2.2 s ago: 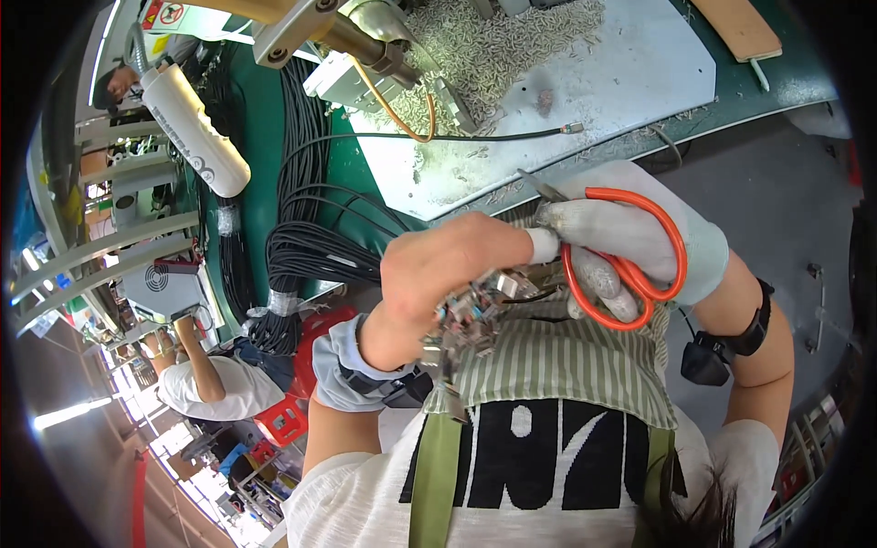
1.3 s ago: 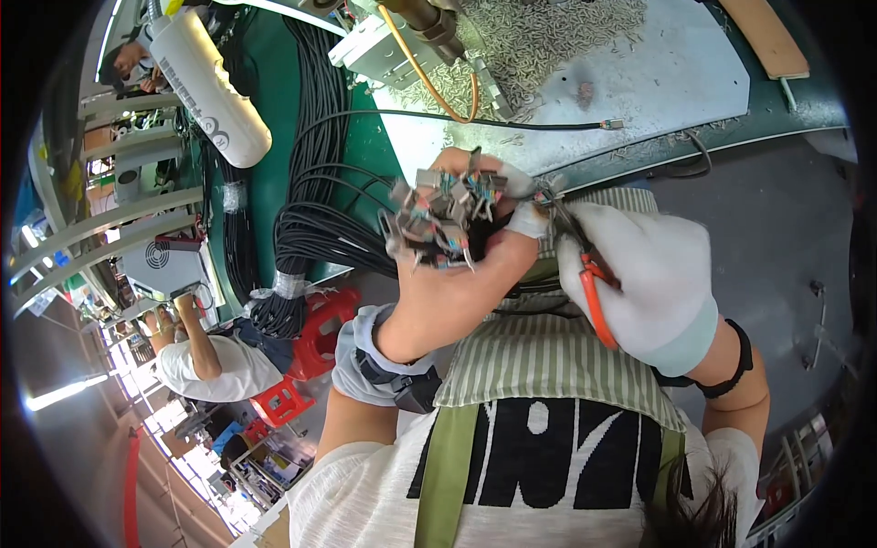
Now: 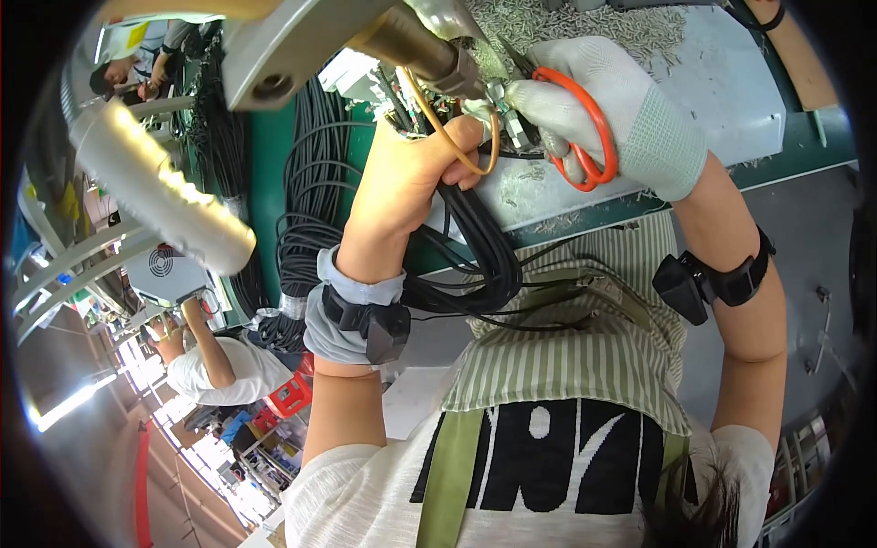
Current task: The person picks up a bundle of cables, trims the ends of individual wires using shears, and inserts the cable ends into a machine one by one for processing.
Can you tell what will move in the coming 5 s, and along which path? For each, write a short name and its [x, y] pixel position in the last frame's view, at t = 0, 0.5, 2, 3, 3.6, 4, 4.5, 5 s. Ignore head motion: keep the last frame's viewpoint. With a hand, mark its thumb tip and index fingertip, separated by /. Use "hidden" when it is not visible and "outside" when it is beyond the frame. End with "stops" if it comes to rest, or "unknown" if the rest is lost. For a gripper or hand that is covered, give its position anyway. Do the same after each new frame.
orange-handled shears: [562, 112] [572, 127] [637, 288] [606, 309] [590, 286] [582, 119] [573, 134] [573, 139]
bundle of black cables with metal connectors: [459, 205] [465, 220] [471, 302] [498, 300] [455, 219] [472, 203] [474, 221] [477, 234]
left hand: [479, 126]/[477, 129] [485, 133]/[482, 136] [535, 293]/[539, 250] [559, 254]/[542, 226] [527, 224]/[519, 210] [490, 124]/[478, 116] [487, 142]/[474, 140] [487, 158]/[479, 143]
right hand: [518, 103]/[539, 116] [523, 111]/[544, 125] [596, 267]/[604, 295] [583, 290]/[592, 280] [562, 274]/[577, 266] [533, 97]/[564, 117] [521, 128]/[534, 130] [545, 148]/[550, 145]

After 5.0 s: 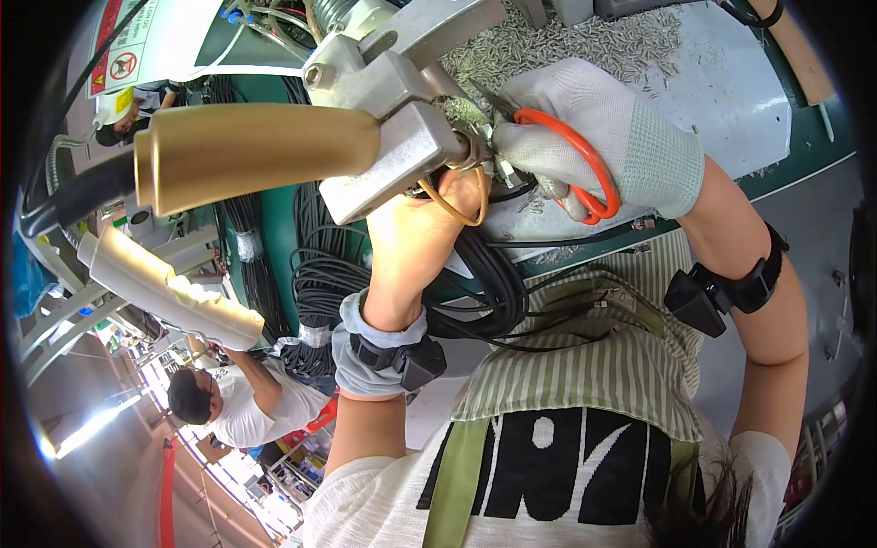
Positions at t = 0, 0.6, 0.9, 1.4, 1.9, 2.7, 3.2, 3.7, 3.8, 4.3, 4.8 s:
orange-handled shears: [555, 151] [660, 182] [571, 283] [608, 304] [587, 303] [577, 305] [563, 132] [562, 125] [560, 123] [564, 128] [677, 162]
bundle of black cables with metal connectors: [474, 249] [434, 232] [453, 292] [445, 317] [434, 278] [445, 270] [470, 225] [465, 221] [463, 219] [467, 225] [446, 251]
left hand: [477, 177]/[469, 163] [396, 174]/[418, 168] [509, 280]/[517, 263] [513, 294]/[505, 260] [524, 274]/[505, 240] [531, 249]/[498, 228] [468, 141]/[467, 140] [475, 140]/[472, 148] [474, 140]/[473, 148] [477, 139]/[473, 144] [445, 188]/[458, 187]
right hand: [527, 164]/[534, 158] [619, 188]/[626, 179] [528, 276]/[542, 240] [559, 280]/[564, 284] [581, 263]/[584, 249] [562, 265]/[569, 250] [520, 123]/[531, 105] [508, 115]/[534, 119] [509, 117]/[537, 123] [507, 116]/[535, 132] [644, 133]/[651, 122]

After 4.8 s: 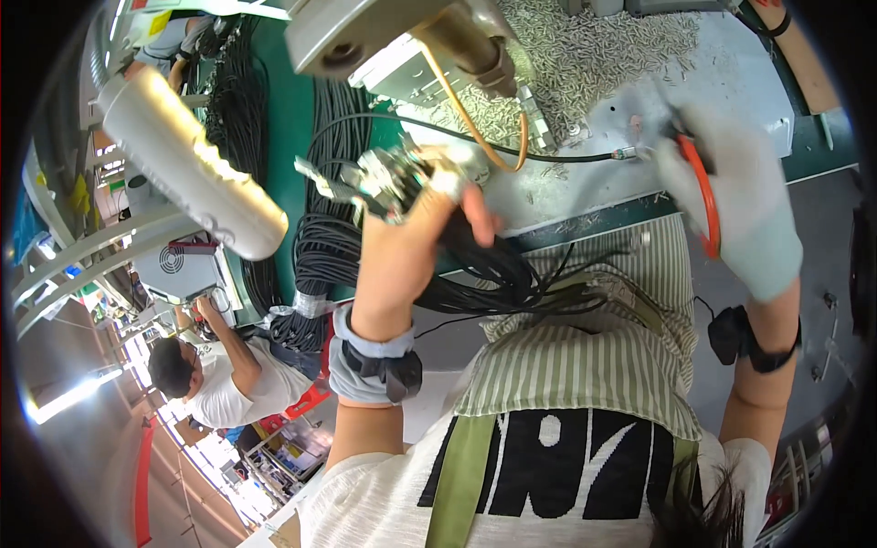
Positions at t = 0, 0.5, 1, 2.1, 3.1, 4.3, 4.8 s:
orange-handled shears: [695, 171] [615, 286] [620, 297] [614, 305] [630, 200] [575, 155] [655, 176]
bundle of black cables with metal connectors: [459, 236] [463, 321] [431, 312] [455, 271] [464, 240] [480, 247] [446, 220]
left hand: [465, 172]/[477, 172] [531, 287]/[515, 244] [521, 317]/[511, 278] [548, 250]/[525, 224] [471, 163]/[465, 150] [495, 162]/[487, 152] [439, 163]/[449, 154]
right hand: [668, 140]/[673, 130] [577, 263]/[585, 273] [575, 246]/[566, 290] [599, 286]/[611, 277] [590, 179]/[607, 195] [526, 161]/[528, 143] [628, 163]/[641, 143]

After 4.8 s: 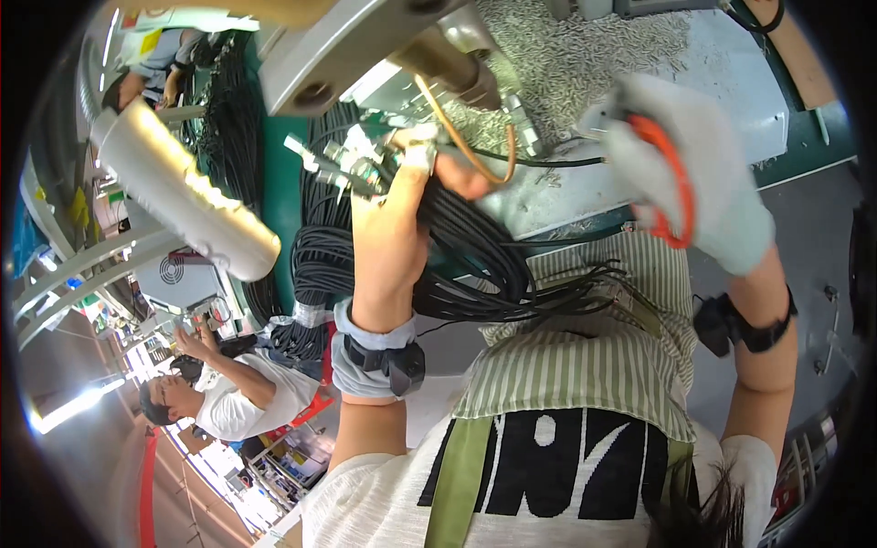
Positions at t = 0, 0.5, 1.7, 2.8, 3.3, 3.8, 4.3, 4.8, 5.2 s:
orange-handled shears: [655, 162] [601, 276] [604, 321] [604, 331] [627, 224] [589, 130] [587, 149] [614, 149] [608, 290]
bundle of black cables with metal connectors: [445, 216] [499, 295] [457, 299] [479, 295] [462, 251] [483, 220] [485, 239] [460, 207] [494, 291]
left hand: [437, 159]/[446, 150] [540, 317]/[541, 284] [529, 320]/[536, 296] [553, 273]/[533, 248] [474, 183]/[472, 167] [498, 144]/[483, 137] [494, 163]/[487, 163] [473, 145]/[479, 143] [539, 294]/[547, 263]
right hand: [628, 150]/[639, 130] [558, 267]/[559, 253] [571, 302]/[579, 294] [601, 289]/[609, 275] [590, 202]/[609, 213] [531, 132]/[559, 142] [558, 177]/[536, 141] [589, 140]/[602, 146] [586, 233]/[595, 197]

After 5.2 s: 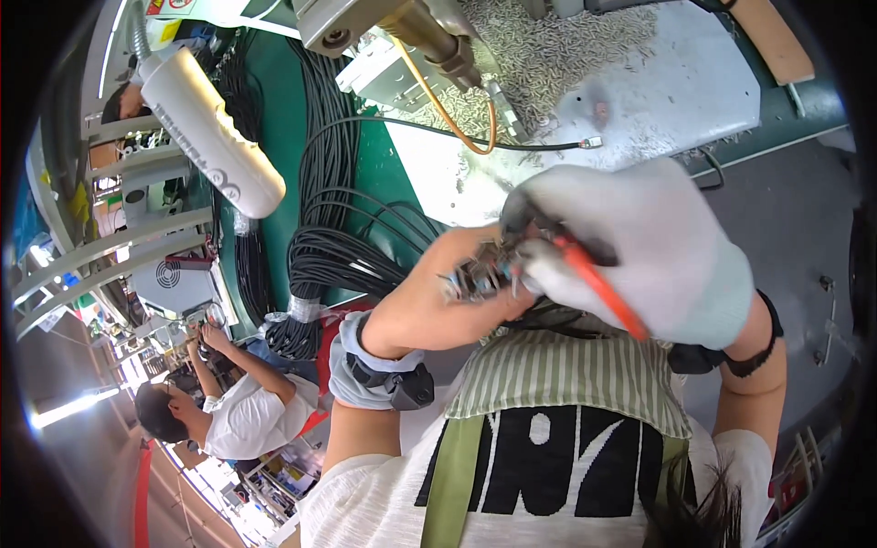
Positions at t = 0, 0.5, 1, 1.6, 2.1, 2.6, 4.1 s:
orange-handled shears: [582, 267] [572, 288] [573, 275] [604, 216] [557, 123] [559, 150] [600, 251]
bundle of black cables with metal connectors: [482, 277] [421, 278] [461, 267] [428, 222] [465, 214] [459, 246] [442, 253]
left hand: [523, 278]/[530, 251] [500, 255]/[471, 234] [517, 248]/[495, 221] [474, 183]/[465, 179] [482, 140]/[473, 147] [475, 171]/[471, 170] [503, 239]/[520, 192]
right hand: [559, 217]/[569, 188] [563, 243]/[563, 225] [538, 269]/[556, 259] [569, 196]/[579, 197] [509, 111]/[546, 134] [504, 136]/[536, 143] [556, 243]/[560, 252]

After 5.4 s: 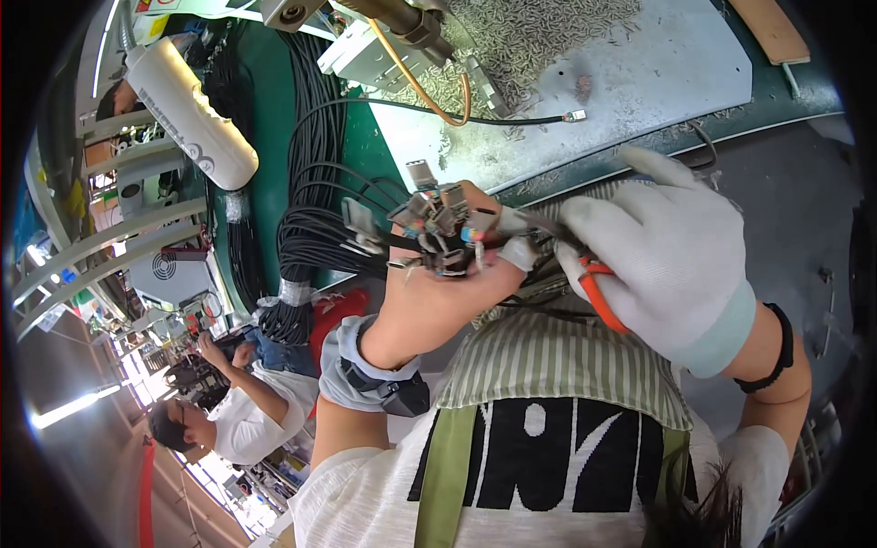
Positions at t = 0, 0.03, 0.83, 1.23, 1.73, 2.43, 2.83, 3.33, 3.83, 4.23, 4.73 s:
orange-handled shears: [586, 271] [586, 272] [569, 283] [580, 276] [706, 203] [610, 96] [545, 83] [566, 112] [555, 262] [554, 279] [600, 253]
bundle of black cables with metal connectors: [441, 240] [446, 240] [430, 241] [439, 224] [461, 225] [472, 181] [453, 170] [451, 187] [431, 237] [439, 255] [447, 223]
left hand: [515, 255]/[501, 221] [518, 256]/[503, 223] [517, 240]/[495, 205] [516, 222]/[502, 201] [537, 253]/[527, 217] [473, 109]/[471, 99] [466, 110]/[457, 107] [465, 132]/[454, 123] [497, 211]/[469, 198] [504, 228]/[478, 211] [465, 171]/[462, 159]
right hand: [586, 250]/[591, 215] [591, 250]/[594, 217] [542, 270]/[552, 249] [547, 265]/[562, 256] [552, 193]/[533, 133] [558, 69]/[576, 102] [501, 83]/[527, 99] [535, 119]/[551, 116] [556, 252]/[561, 223] [556, 269]/[557, 238] [570, 222]/[580, 202]

